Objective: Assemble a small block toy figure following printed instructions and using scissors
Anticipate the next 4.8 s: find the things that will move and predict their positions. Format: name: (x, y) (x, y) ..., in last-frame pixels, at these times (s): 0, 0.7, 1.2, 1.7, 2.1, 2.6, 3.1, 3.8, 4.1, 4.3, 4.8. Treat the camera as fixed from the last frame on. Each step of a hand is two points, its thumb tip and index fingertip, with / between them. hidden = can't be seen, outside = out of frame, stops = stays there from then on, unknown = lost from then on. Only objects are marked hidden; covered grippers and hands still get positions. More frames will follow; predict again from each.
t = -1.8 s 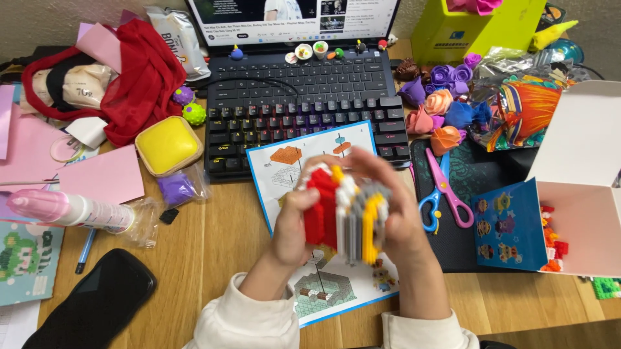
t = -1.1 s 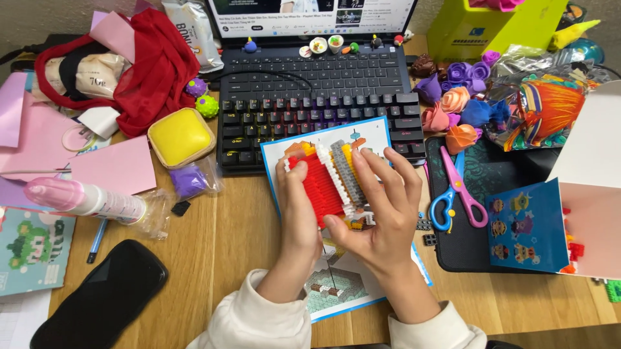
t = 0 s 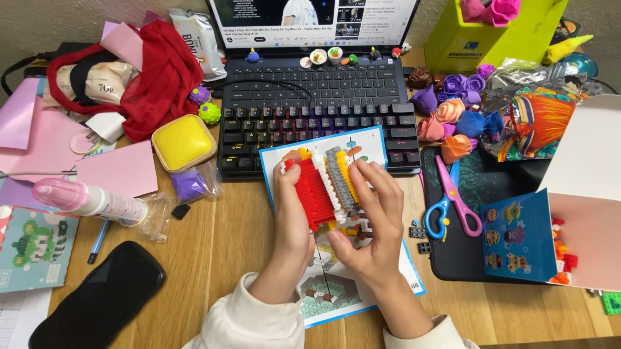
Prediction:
multicolored block toy figure: (325, 187) (323, 185) (316, 183) (324, 181) (323, 177) (318, 181) (325, 185) (324, 187) (326, 190) (327, 191) (346, 191)
left hand: (295, 165)/(300, 154) (298, 163)/(298, 151) (290, 165)/(290, 151) (293, 171)/(296, 157) (283, 158)/(311, 149) (280, 161)/(301, 156) (294, 155)/(320, 156) (302, 157)/(320, 156) (307, 166)/(333, 161) (309, 166)/(332, 160) (328, 173)/(356, 169)
right hand: (326, 234)/(353, 169) (336, 217)/(359, 166) (356, 199)/(352, 192) (380, 205)/(365, 181) (366, 213)/(364, 178) (361, 200)/(350, 187) (363, 203)/(354, 195) (363, 237)/(359, 196) (349, 221)/(356, 205) (348, 217)/(358, 204) (373, 188)/(382, 169)

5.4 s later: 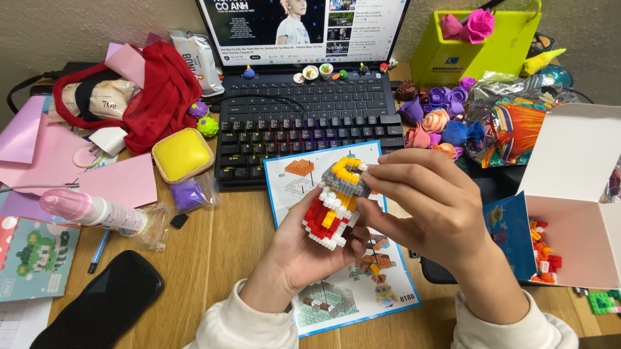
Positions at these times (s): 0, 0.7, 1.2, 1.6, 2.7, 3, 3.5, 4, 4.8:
multicolored block toy figure: (336, 202) (332, 191) (332, 202) (338, 206) (341, 198) (339, 199) (335, 194) (337, 203) (219, 246)
left hand: (325, 186)/(355, 195) (312, 178)/(364, 198) (339, 204)/(369, 238) (312, 197)/(357, 199) (345, 209)/(328, 165) (346, 207)/(328, 168) (341, 213)/(317, 163) (345, 221)/(326, 169) (233, 260)/(201, 224)
right hand: (361, 196)/(367, 182) (362, 181)/(370, 156) (356, 192)/(359, 166) (351, 203)/(357, 175) (353, 201)/(356, 174) (348, 199)/(346, 178) (403, 185)/(391, 193) (380, 200)/(362, 216) (378, 251)/(358, 258)

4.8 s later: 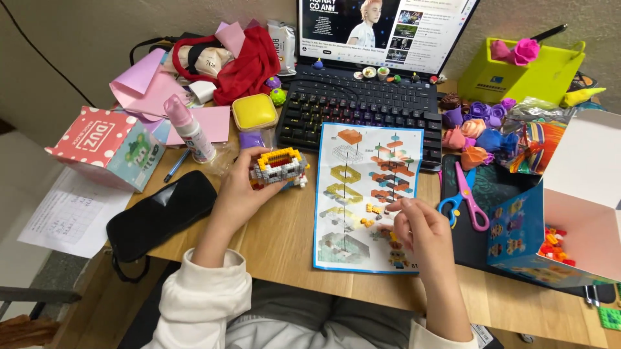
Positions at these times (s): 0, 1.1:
left hand: (286, 182)/(269, 149) (362, 233)/(365, 202)
right hand: (405, 201)/(386, 208) (410, 226)/(408, 219)

